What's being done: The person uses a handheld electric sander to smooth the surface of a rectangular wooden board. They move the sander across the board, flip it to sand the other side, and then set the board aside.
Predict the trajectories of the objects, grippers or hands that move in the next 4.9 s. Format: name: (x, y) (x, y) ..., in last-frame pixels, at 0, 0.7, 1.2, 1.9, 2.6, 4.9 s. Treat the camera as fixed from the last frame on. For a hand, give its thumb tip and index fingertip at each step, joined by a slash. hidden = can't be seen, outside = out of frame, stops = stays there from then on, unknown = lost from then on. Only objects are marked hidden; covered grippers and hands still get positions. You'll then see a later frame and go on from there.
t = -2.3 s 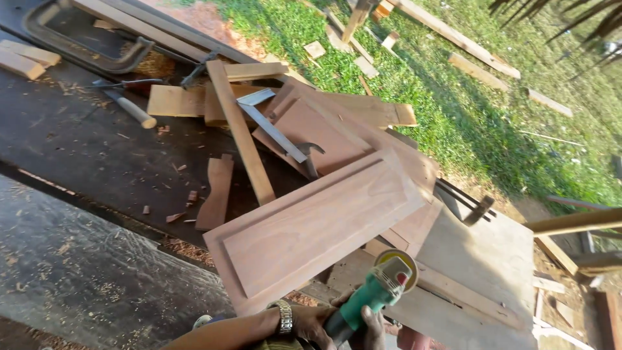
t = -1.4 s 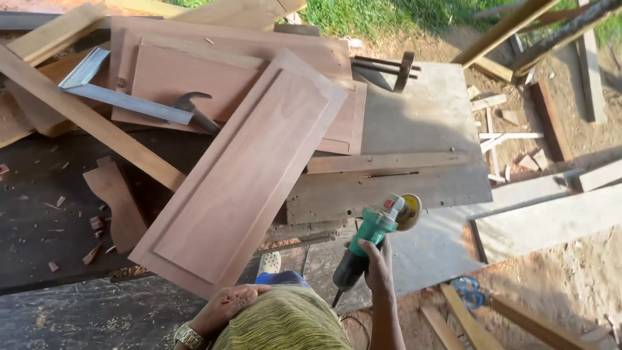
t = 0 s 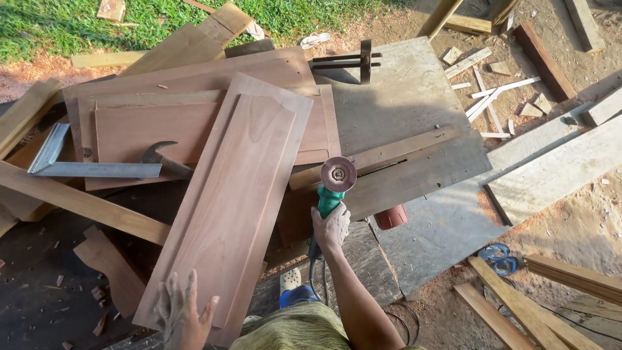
green handheld electric sander: (329, 201) (331, 198) (330, 201) (329, 208) (326, 215) hidden
left hand: (217, 298)/(191, 269) (231, 295)/(203, 267) (243, 289)/(204, 257) (247, 292)/(198, 253) (208, 276)/(182, 262) unknown
right hand: (313, 209)/(339, 203) (315, 205)/(339, 205) (315, 205)/(338, 206) (321, 207)/(341, 208) (328, 213)/(340, 212) outside

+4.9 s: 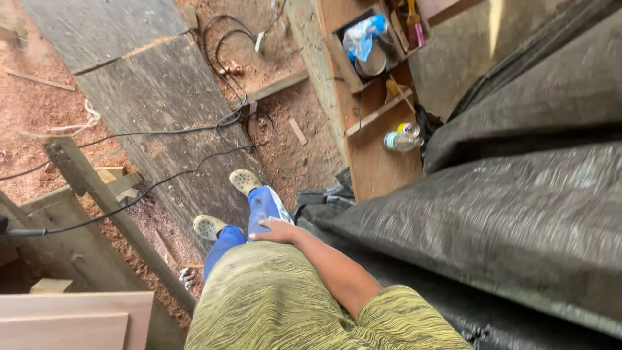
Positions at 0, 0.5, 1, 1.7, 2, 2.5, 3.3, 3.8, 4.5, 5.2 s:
rectangular raised wooden panel: (73, 323) (73, 323) (73, 323) outside outside outside outside outside outside outside

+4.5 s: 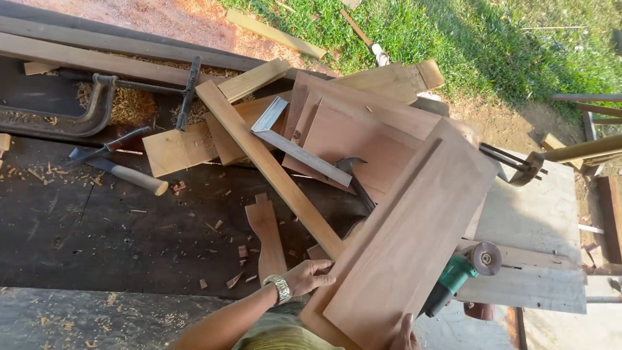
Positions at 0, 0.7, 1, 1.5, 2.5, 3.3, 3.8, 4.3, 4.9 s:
rectangular raised wooden panel: (406, 238) (400, 156) (384, 146) (377, 157) (383, 155) (389, 148) (393, 142) stops
L-shaped grooved wooden frame piece: (277, 177) (277, 177) (277, 177) (277, 177) (277, 177) (277, 177) (277, 177) (277, 177) (266, 214)
left hand: (334, 278)/(335, 261) (292, 271)/(296, 266) (275, 304)/(276, 297) (282, 304)/(281, 298) outside outside outside outside (196, 308)/(200, 298)
right hand: (412, 312)/(401, 309) (451, 206)/(442, 215) (434, 189)/(426, 199) (423, 196)/(417, 209) (427, 201)/(438, 208) unknown

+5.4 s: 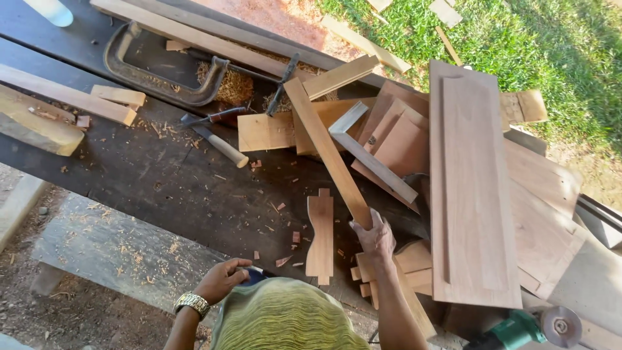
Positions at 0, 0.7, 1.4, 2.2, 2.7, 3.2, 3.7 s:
L-shaped grooved wooden frame piece: (348, 190) (234, 202) (184, 199) (188, 202) (197, 210) (195, 205) (199, 213)
left hand: (245, 272)/(249, 264) (155, 142)/(115, 97) (105, 152)/(98, 136) (106, 156)/(106, 144) (136, 175)/(132, 166) (140, 175)/(131, 156) (128, 176)/(120, 160)
right hand: (351, 224)/(369, 208) (288, 245)/(301, 224) (256, 251)/(264, 237) (252, 253)/(261, 239) (245, 253)/(255, 235) (245, 252)/(259, 235) (241, 255)/(249, 240)

